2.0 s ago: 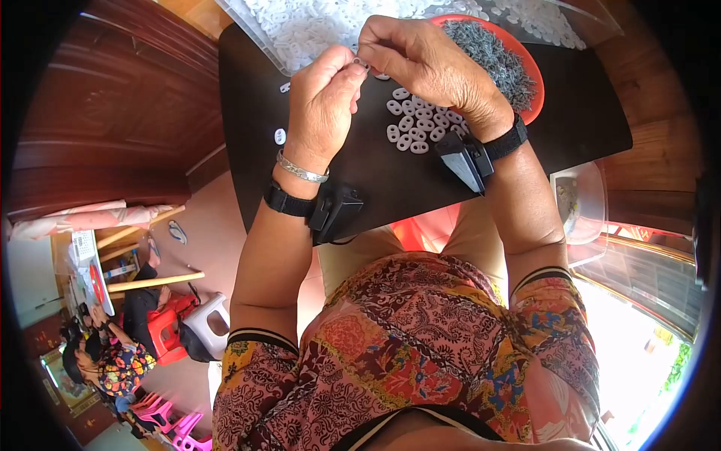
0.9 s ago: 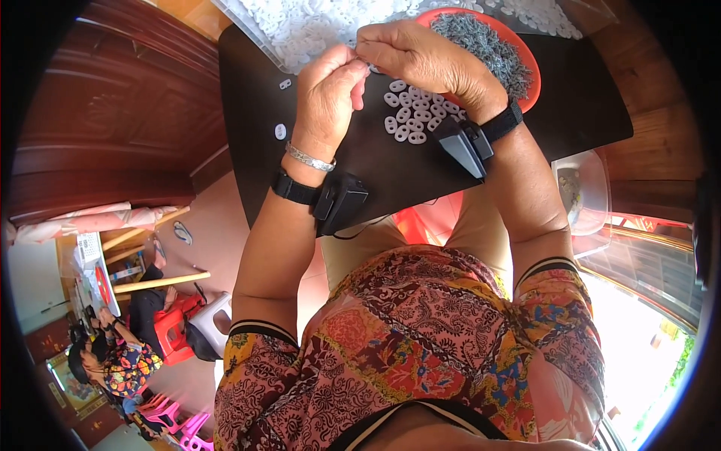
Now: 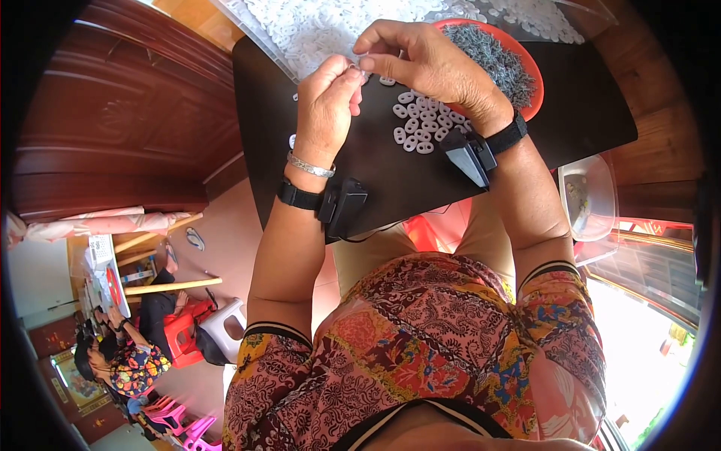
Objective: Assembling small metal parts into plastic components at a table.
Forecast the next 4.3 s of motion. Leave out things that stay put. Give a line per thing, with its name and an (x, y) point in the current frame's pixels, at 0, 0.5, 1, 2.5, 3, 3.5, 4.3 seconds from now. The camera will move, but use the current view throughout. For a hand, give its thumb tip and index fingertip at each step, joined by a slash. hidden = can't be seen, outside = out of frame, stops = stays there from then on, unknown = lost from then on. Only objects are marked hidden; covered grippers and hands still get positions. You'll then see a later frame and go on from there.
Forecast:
small white plastic insert: (358, 69) (346, 62) (335, 56) (326, 57) (352, 67) stops
small grey metal pin: (354, 62) (344, 56) (335, 50) (320, 51) (346, 61) hidden hidden
white oval two-hole plastic shell: hidden hidden hidden (354, 66) (355, 48) (352, 50) (347, 61)
left hand: (356, 69)/(361, 84) (364, 72)/(367, 87) (333, 58)/(342, 69) (316, 61)/(333, 68) (346, 68)/(354, 82) stops
right hand: (366, 63)/(368, 60) (368, 61)/(372, 60) (398, 108)/(406, 94) (361, 60)/(361, 58) (366, 43)/(360, 41) (361, 52)/(361, 46) (358, 62)/(356, 59)

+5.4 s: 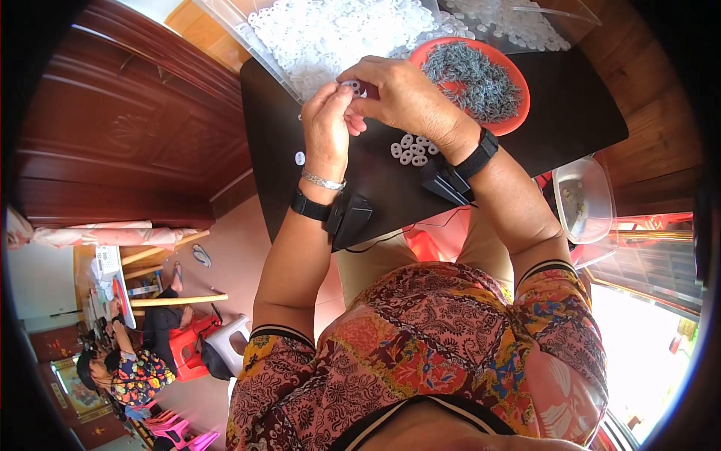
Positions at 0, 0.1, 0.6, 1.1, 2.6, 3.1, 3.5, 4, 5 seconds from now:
left hand: (344, 84)/(357, 95) (339, 84)/(352, 95) (341, 86)/(354, 98) (339, 85)/(353, 101) (336, 80)/(342, 91) (347, 72)/(354, 82) (347, 72)/(354, 80) (308, 67)/(317, 71) (300, 73)/(305, 76)
right hand: (353, 101)/(344, 76) (353, 103)/(343, 80) (353, 105)/(344, 87) (353, 98)/(353, 92) outside outside outside (391, 71)/(384, 66) (344, 95)/(346, 90)

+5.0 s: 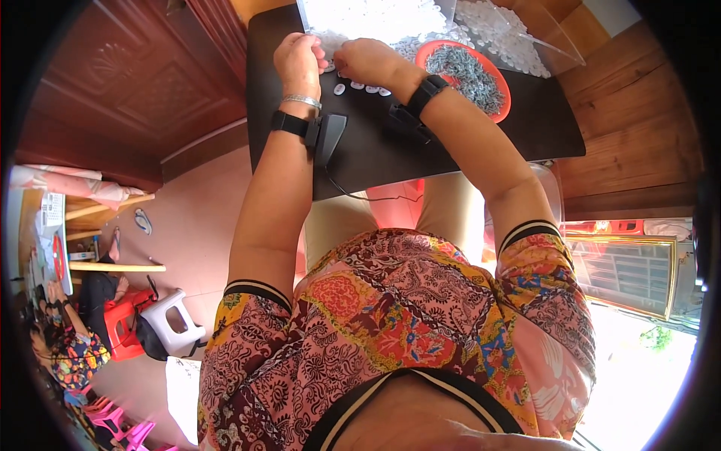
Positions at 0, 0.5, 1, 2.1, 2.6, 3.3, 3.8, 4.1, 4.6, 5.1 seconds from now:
small white plastic insert: hidden (367, 55) (387, 60) (381, 65) (387, 67) (392, 109) (376, 130) (379, 133) (377, 130) (380, 121)
left hand: (314, 36)/(318, 41) (358, 47)/(372, 63) (380, 54)/(384, 64) (376, 60)/(377, 75) (382, 63)/(381, 77) (385, 103)/(388, 120) (368, 125)/(374, 141) (372, 128)/(376, 144) (372, 126)/(377, 140) (375, 118)/(381, 133)
right hand: (343, 70)/(344, 67) (374, 57)/(375, 48) (400, 69)/(401, 61) (463, 100)/(460, 96) (460, 66)/(459, 67) (452, 72)/(449, 69) (425, 82)/(421, 80) (425, 80)/(425, 81) (444, 68)/(441, 67) (405, 86)/(408, 99)

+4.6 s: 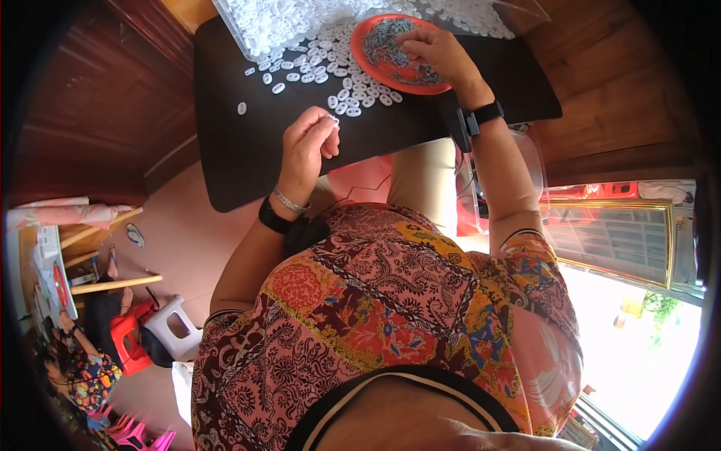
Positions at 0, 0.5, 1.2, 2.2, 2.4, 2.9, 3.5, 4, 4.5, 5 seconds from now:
small white plastic insert: (335, 121) (334, 112) (333, 114) (326, 119) (318, 117) (297, 112) (300, 115) (312, 117) (283, 126) (283, 120)
small grey metal pin: hidden (350, 76) (328, 105) hidden hidden (297, 105) (299, 108) (312, 110) (281, 119) (281, 112)
white oval two-hole plastic shell: (242, 108) (242, 108) (242, 108) (242, 108) (242, 108) (242, 108) (242, 108) (242, 108) (271, 101) (306, 95)
left hand: (328, 118)/(336, 131) (329, 110)/(338, 124) (328, 113)/(335, 131) (325, 119)/(332, 133) (323, 119)/(331, 133) (286, 116)/(297, 124) (295, 117)/(305, 127) (304, 119)/(312, 128) (273, 131)/(288, 131) (276, 123)/(289, 125)
right hand: (404, 46)/(402, 45) (353, 73)/(361, 85) (332, 97)/(338, 109) (323, 108)/(328, 118) (323, 110)/(329, 119) (296, 285)/(253, 277) (396, 449)/(359, 449) (303, 96)/(294, 90) (248, 109)/(241, 103) (315, 90)/(302, 86)

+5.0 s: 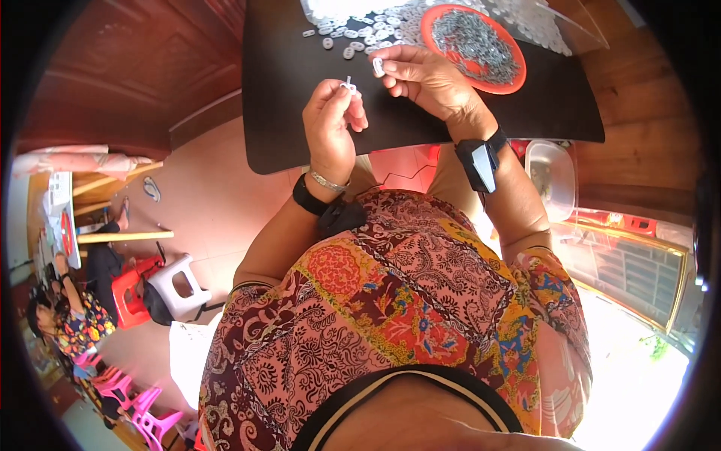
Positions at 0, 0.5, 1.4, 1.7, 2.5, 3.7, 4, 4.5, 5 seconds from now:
small white plastic insert: (350, 88) (380, 94) (386, 101) hidden hidden hidden hidden hidden hidden
small grey metal pin: (349, 80) (379, 87) hidden hidden hidden hidden hidden hidden hidden
white oval two-hole plastic shell: (379, 68) (393, 85) (395, 94) (395, 93) (411, 105) (404, 104) hidden hidden hidden
left hand: (343, 89)/(354, 94) (372, 94)/(379, 104) (385, 98)/(387, 111) (381, 96)/(388, 109) (388, 95)/(398, 107) (380, 98)/(392, 114) (377, 99)/(389, 112) (378, 99)/(390, 110) (384, 101)/(396, 113)
right hand: (386, 65)/(372, 59) (399, 80)/(384, 73) (398, 89)/(388, 83) (391, 110)/(386, 86) (394, 116)/(396, 90) (397, 113)/(396, 99) outside (406, 31)/(402, 26) (383, 42)/(380, 40)

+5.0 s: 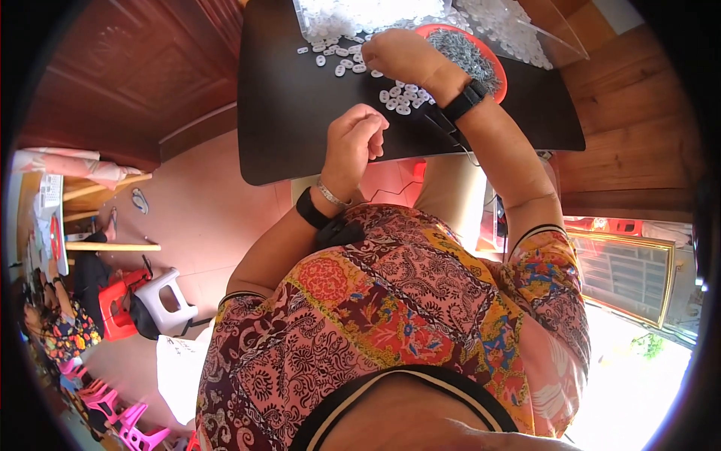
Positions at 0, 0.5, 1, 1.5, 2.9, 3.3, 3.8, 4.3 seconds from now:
small white plastic insert: (302, 51) (302, 51) hidden hidden (383, 103) (557, 216) (583, 366) hidden
right hand: (373, 61)/(370, 59) (330, 43)/(324, 41) (308, 55)/(309, 57) (343, 65)/(338, 60) (390, 111)/(394, 109) (322, 119)/(315, 116) (271, 206)/(267, 198) (264, 264)/(279, 262)

